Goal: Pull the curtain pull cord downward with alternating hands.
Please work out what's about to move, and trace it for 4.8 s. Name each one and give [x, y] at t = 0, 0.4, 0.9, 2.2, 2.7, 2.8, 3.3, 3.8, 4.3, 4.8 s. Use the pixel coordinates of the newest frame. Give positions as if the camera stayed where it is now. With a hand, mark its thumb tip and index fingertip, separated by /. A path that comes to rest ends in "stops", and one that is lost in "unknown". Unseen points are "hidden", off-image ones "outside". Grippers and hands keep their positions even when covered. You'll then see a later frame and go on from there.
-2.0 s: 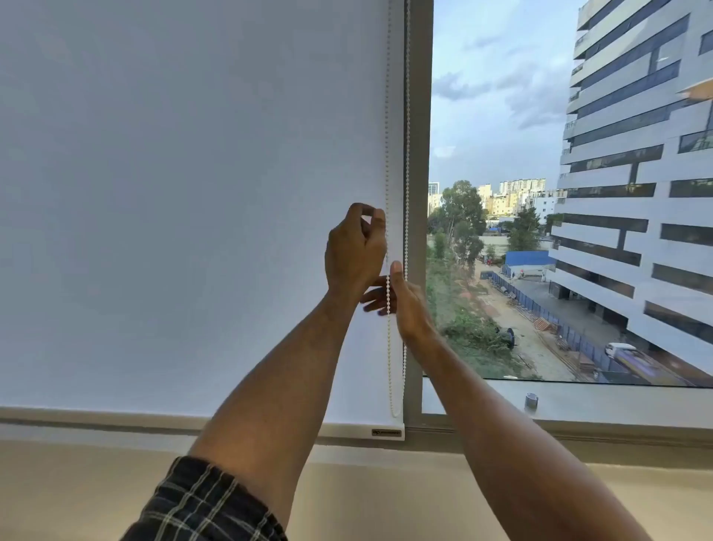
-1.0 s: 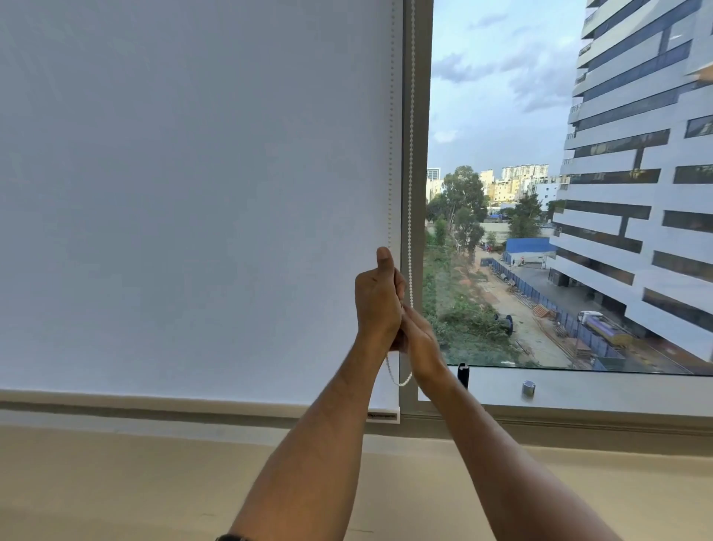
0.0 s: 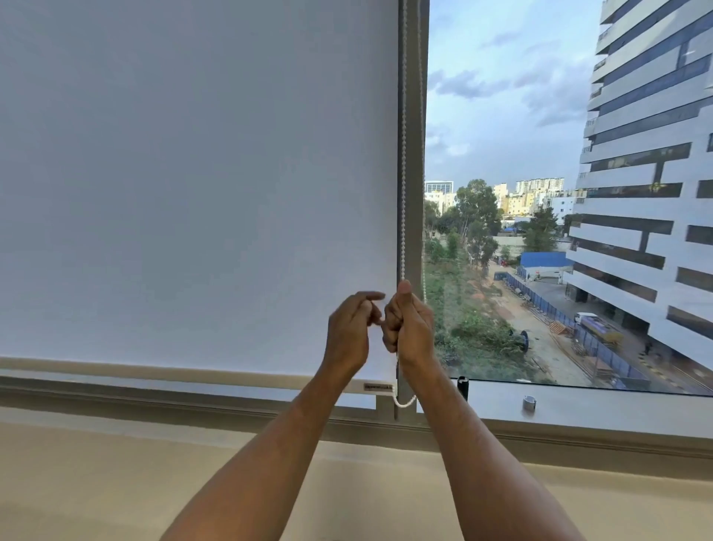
white beaded pull cord: [402, 262] [408, 248] [405, 250] [391, 226] [390, 261] [389, 268] [392, 253] [391, 238] [381, 242] [392, 242]
white roller blind: [198, 190] [201, 175] [197, 178] [209, 145] [201, 135] [201, 131] [208, 126] [204, 106] [206, 90] [197, 84]
left hand: [361, 303]/[381, 305] [398, 253]/[407, 301] [389, 272]/[394, 313] [384, 233]/[392, 280] [388, 295]/[395, 343] [387, 311]/[391, 358] [352, 297]/[381, 324] [390, 248]/[392, 288] [381, 288]/[384, 328] [388, 330]/[391, 356]
right hand: [404, 281]/[398, 320] [391, 337]/[382, 363] [436, 282]/[419, 279] [399, 317]/[378, 345] [413, 229]/[375, 249] [400, 226]/[362, 254] [391, 263]/[386, 298] [382, 322]/[380, 343] [407, 242]/[380, 249] [390, 261]/[387, 296]

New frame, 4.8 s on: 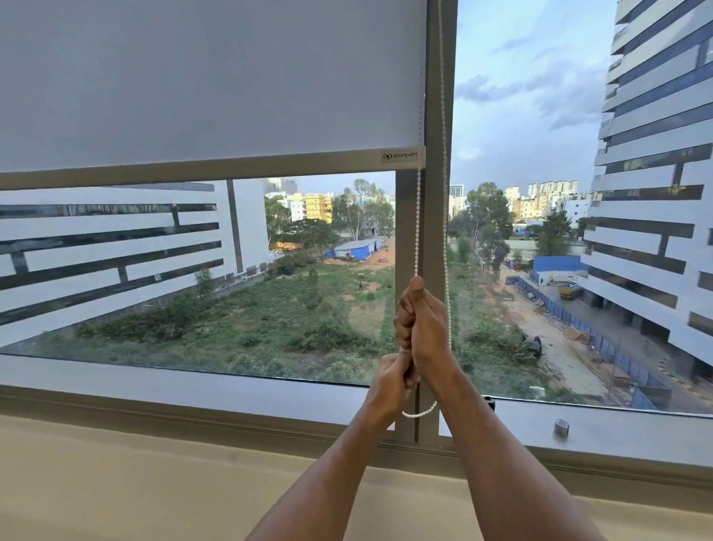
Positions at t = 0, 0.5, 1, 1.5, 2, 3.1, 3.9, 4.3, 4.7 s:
white beaded pull cord: [417, 257] [407, 237] [411, 241] [412, 231] [425, 258] [406, 263] [410, 265] [413, 236] [413, 258]
white roller blind: [212, 89] [216, 75] [206, 65] [193, 35] [204, 22] outside hidden hidden hidden
left hand: [411, 350]/[415, 379] [401, 245]/[426, 289] [406, 259]/[429, 314] [406, 323]/[414, 366] [400, 336]/[412, 327] [403, 310]/[407, 351] [392, 246]/[431, 283] [409, 244]/[417, 293] [412, 308]/[416, 355]
right hand: [415, 277]/[412, 315] [399, 332]/[395, 356] [451, 282]/[429, 279] [416, 250]/[410, 286] [422, 308]/[415, 342] [420, 234]/[385, 245] [409, 326]/[408, 363] [419, 334]/[409, 359] [445, 256]/[420, 257]

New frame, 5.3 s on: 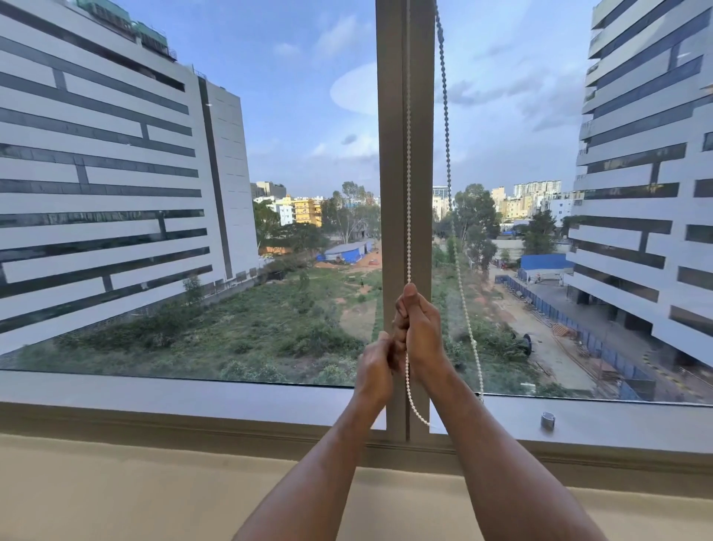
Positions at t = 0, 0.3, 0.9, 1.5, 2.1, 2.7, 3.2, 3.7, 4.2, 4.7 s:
white beaded pull cord: [409, 262] [398, 265] [399, 249] [406, 249] [403, 228] [398, 262] [409, 253] [395, 227] [395, 255] [405, 237]
left hand: [382, 326]/[404, 355] [380, 231]/[415, 266] [396, 268]/[406, 319] [398, 329]/[407, 372] [402, 237]/[412, 282] [396, 291]/[398, 331] [391, 331]/[408, 361] [391, 235]/[412, 278] [397, 284]/[405, 325] [396, 321]/[409, 345]
right hand: [408, 285]/[403, 319] [395, 318]/[391, 345] [431, 308]/[414, 308] [408, 266]/[402, 292] [398, 333]/[393, 351] [435, 244]/[412, 243] [408, 263]/[402, 289] [390, 330]/[383, 344] [424, 262]/[407, 261] [403, 249]/[399, 283]

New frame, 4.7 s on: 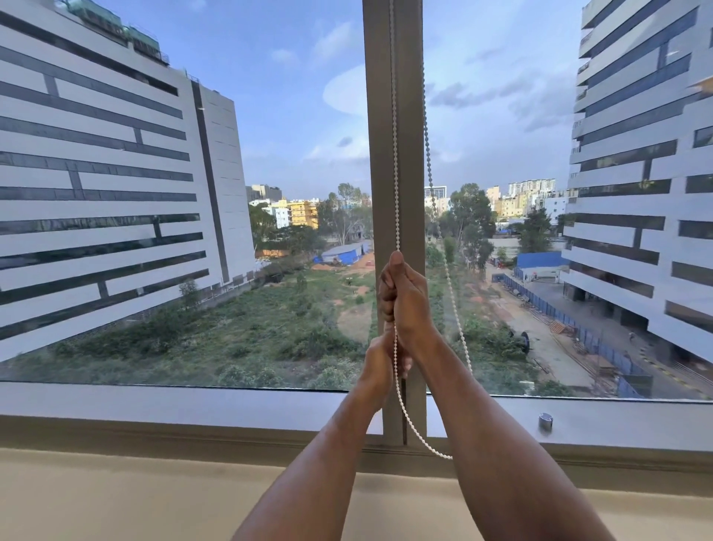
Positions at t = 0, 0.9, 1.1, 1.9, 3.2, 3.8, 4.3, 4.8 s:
white beaded pull cord: [398, 240] [396, 210] [385, 234] [391, 251] [395, 262] [406, 256] [396, 231] [380, 240]
left hand: [391, 325]/[404, 349] [398, 219]/[400, 264] [385, 252]/[388, 295] [386, 326]/[397, 360] [393, 299]/[398, 339] [362, 295]/[391, 319] [396, 242]/[402, 281] [378, 251]/[392, 291]
right hand: [396, 251]/[392, 286] [395, 313]/[388, 337] [407, 317]/[389, 336] [393, 263]/[392, 295] [415, 234]/[391, 240] [409, 279]/[406, 312] [397, 322]/[393, 341] [398, 215]/[380, 215]

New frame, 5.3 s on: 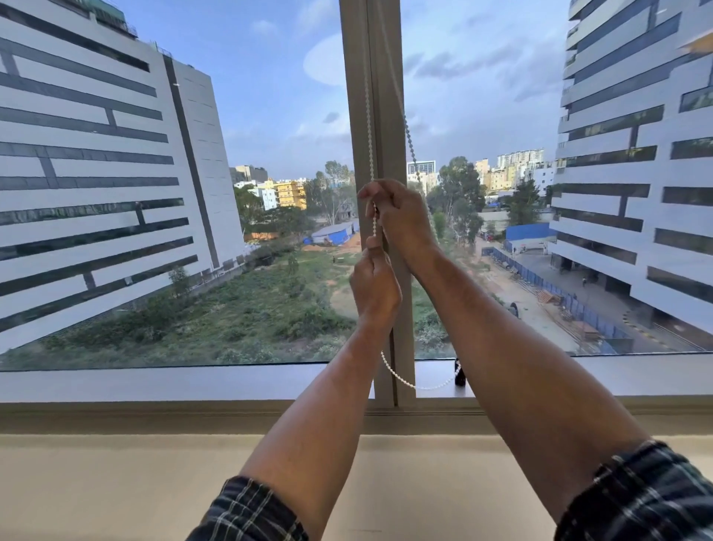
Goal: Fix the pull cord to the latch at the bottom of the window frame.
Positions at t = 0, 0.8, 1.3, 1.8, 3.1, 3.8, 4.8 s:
white beaded pull cord: [374, 221] [344, 299] [344, 299] [344, 299] [396, 362] [392, 369] [359, 358]
small black latch body: [459, 374] hidden hidden [459, 370] [377, 412] [384, 380] [379, 371]
small silver latch cap: [527, 377] [527, 377] [529, 368] [530, 360] hidden hidden [396, 377]
left hand: [371, 241]/[391, 261] [500, 345]/[488, 333] [472, 370]/[464, 356] [464, 377]/[460, 365] [383, 413]/[380, 398] [386, 384]/[375, 362] [381, 376]/[380, 355]
right hand: [376, 192]/[364, 199] [516, 315]/[516, 311] [523, 372]/[528, 377] [516, 349]/[514, 351] [379, 361]/[386, 375] [396, 369]/[398, 369] [388, 381]/[392, 369]

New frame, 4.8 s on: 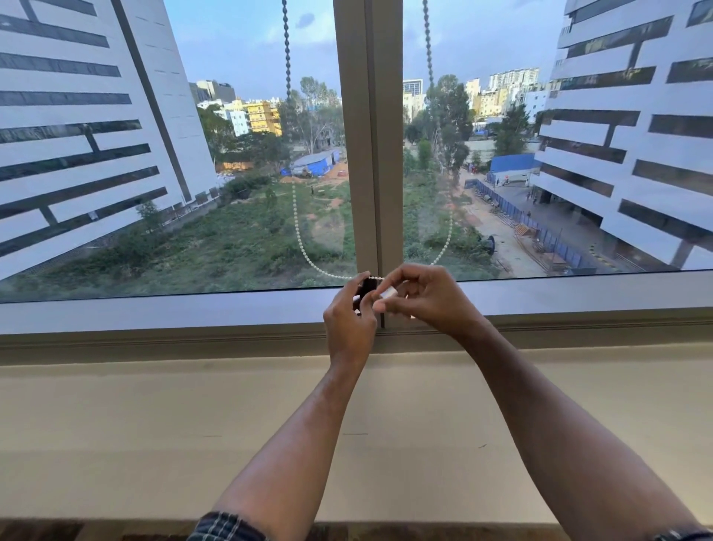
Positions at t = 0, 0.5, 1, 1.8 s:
small black latch body: [367, 291] [369, 289] [369, 293] [370, 318]
small silver latch cap: [387, 293] [377, 266] [373, 277] [373, 304]
left hand: [368, 296]/[367, 276] [372, 292]/[368, 274] [374, 297]/[364, 278] [378, 323]/[360, 317]
right hand: [377, 299]/[380, 288] [381, 272]/[372, 262] [378, 284]/[371, 277] [377, 312]/[395, 314]

